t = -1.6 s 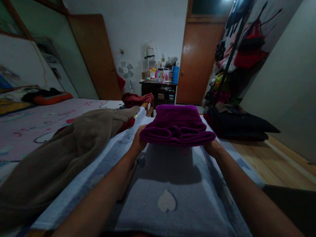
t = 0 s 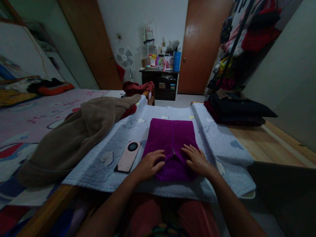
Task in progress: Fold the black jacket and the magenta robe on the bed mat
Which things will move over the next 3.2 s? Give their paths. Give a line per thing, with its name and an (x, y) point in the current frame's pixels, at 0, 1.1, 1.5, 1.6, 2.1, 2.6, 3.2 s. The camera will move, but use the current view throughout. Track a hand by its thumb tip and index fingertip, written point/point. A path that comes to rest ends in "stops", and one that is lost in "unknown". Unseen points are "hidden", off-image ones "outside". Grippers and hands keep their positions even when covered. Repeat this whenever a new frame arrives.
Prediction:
left hand: (161, 160)/(167, 156) (168, 134)/(167, 127) (169, 134)/(163, 125) (167, 132)/(158, 125) (163, 126)/(159, 118) (173, 129)/(171, 122) (173, 129)/(168, 122)
right hand: (188, 158)/(181, 148) (175, 131)/(174, 131) (173, 131)/(175, 124) (173, 131)/(175, 124) (173, 131)/(175, 124) (180, 123)/(181, 120) (176, 125)/(181, 121)

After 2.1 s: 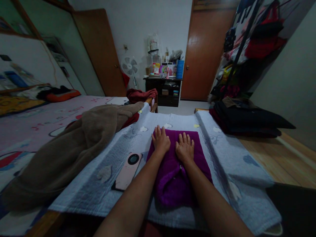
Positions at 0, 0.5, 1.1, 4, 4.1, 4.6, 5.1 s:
magenta fleece robe: (177, 161) (177, 161) (177, 161) (177, 168) (176, 169) (178, 167) (178, 167)
left hand: (167, 137)/(163, 128) (178, 140)/(176, 132) (177, 140)/(172, 132) (154, 169)/(141, 158) (154, 170)/(141, 159) (153, 173)/(155, 167) (156, 173)/(154, 164)
right hand: (177, 143)/(180, 134) (185, 134)/(185, 130) (181, 135)/(185, 131) (202, 145)/(201, 140) (199, 142)/(198, 139) (188, 135)/(191, 139) unknown

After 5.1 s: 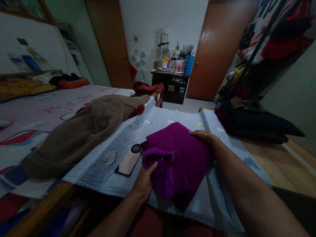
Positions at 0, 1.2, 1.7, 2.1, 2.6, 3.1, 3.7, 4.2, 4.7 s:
left hand: (157, 162)/(156, 154) (161, 128)/(160, 120) (182, 147)/(181, 138) (182, 145)/(178, 136) (167, 136)/(168, 129) (163, 138)/(164, 134) (170, 160)/(171, 160) unknown

